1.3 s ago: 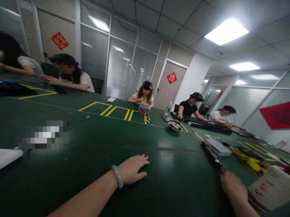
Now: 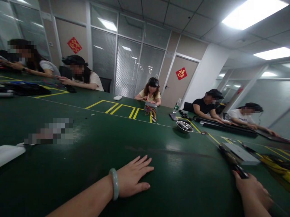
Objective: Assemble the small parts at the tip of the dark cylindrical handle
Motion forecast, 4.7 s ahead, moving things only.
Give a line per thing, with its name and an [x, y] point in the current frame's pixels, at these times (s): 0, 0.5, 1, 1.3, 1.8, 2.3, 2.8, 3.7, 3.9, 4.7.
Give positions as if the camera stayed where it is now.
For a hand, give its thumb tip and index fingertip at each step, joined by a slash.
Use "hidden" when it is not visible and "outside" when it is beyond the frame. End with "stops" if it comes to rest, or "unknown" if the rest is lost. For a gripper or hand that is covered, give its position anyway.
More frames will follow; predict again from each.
dark cylindrical electric screwdriver with cord: hidden [232, 163] [212, 165] [165, 157] [121, 159] [120, 158] [120, 158] [117, 157] [117, 158] [114, 167]
left hand: [150, 189]/[156, 168] [150, 189]/[156, 168] [149, 190]/[156, 167] [150, 189]/[156, 157] [147, 178]/[150, 149] [148, 173]/[150, 149] [147, 170]/[149, 155] [148, 168]/[147, 155] [148, 169]/[147, 156] [149, 178]/[148, 166]

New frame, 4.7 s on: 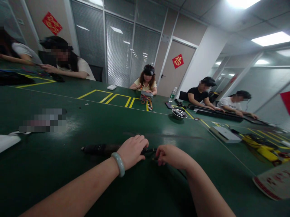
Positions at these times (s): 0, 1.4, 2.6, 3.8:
left hand: [146, 157]/[146, 147] [143, 156]/[147, 150] [148, 153]/[147, 151] [148, 154]/[148, 154]
right hand: [162, 160]/[157, 159] [154, 163]/[152, 160] [154, 159]/[152, 157] [154, 156]/[155, 154]

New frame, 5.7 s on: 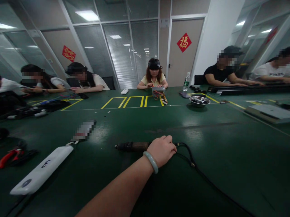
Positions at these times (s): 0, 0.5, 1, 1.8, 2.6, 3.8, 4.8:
left hand: [176, 152]/[175, 151] [177, 152]/[175, 152] [175, 150]/[175, 150] [172, 150]/[171, 144] [174, 148]/[173, 147] stops

